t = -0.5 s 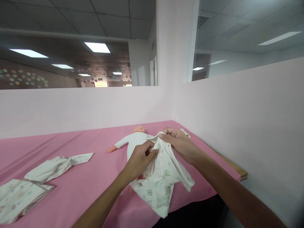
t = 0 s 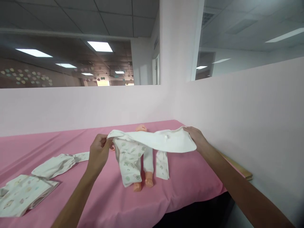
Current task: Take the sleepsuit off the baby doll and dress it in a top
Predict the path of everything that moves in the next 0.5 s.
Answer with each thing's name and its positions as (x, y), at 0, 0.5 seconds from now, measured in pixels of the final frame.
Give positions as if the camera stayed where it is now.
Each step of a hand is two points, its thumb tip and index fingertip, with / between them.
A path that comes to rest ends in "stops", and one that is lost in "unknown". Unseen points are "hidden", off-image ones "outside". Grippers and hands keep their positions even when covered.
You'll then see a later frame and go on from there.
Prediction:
white baby top with green print: (145, 147) (148, 171)
left hand: (114, 137)/(112, 140) (120, 164)/(121, 158)
right hand: (181, 129)/(184, 131) (173, 157)/(174, 154)

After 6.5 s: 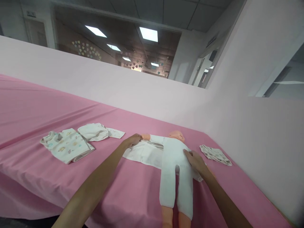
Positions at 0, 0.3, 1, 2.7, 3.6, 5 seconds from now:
baby doll: (176, 158) (175, 158) hidden (173, 161) (169, 159) (168, 154)
white baby top with green print: (148, 154) (148, 153) (154, 155) (154, 157) (183, 165) (182, 165)
left hand: (144, 136)/(143, 137) (145, 131)/(145, 134) (167, 138)/(166, 138) unknown
right hand: (182, 148)/(183, 151) (154, 139)/(155, 134) unknown

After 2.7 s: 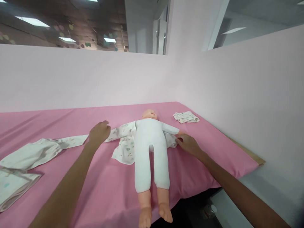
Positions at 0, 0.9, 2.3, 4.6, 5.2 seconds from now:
white baby top with green print: (131, 144) (161, 139) (161, 139) (163, 134) (157, 131)
right hand: (177, 138)/(178, 143) (177, 139)/(178, 138) (173, 124)/(175, 122) (168, 134)/(163, 131) (152, 138)/(147, 137)

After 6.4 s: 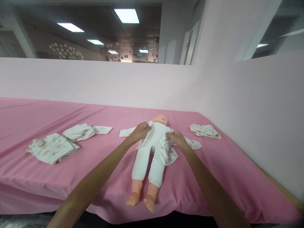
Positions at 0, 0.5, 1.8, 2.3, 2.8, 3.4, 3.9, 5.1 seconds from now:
white baby top with green print: (164, 144) (159, 141) (154, 141) stops
left hand: (151, 127)/(148, 130) (157, 125)/(152, 124) (156, 125)/(157, 127) (157, 123)/(157, 127) (158, 124)/(157, 126) (155, 128)/(154, 131) (157, 126)/(158, 129) (158, 129)/(157, 132)
right hand: (167, 131)/(169, 133) (167, 122)/(168, 125) (161, 122)/(157, 123) (160, 126)/(155, 124) (162, 128)/(160, 125) (165, 130)/(161, 131) (164, 130)/(160, 130) (162, 131)/(157, 128)

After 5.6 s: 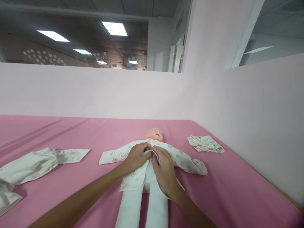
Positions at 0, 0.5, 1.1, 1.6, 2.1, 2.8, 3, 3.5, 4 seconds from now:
white baby top with green print: (147, 166) (147, 165) (147, 164) (147, 165) (147, 165) (147, 165) (147, 164) (150, 159) (151, 158)
left hand: (151, 150)/(150, 154) (151, 148)/(152, 151) (150, 148)/(152, 151) (150, 149)/(150, 156) (148, 151)/(148, 155) (150, 146)/(148, 151) (150, 148)/(148, 151) (143, 166)/(145, 168) (142, 160)/(144, 166)
right hand: (156, 154)/(151, 148) (160, 152)/(155, 150) (158, 151)/(153, 149) (156, 152)/(151, 147) (154, 154)/(148, 148) (154, 156)/(150, 147) (155, 155)/(156, 146) (159, 167)/(156, 167) (163, 173)/(155, 166)

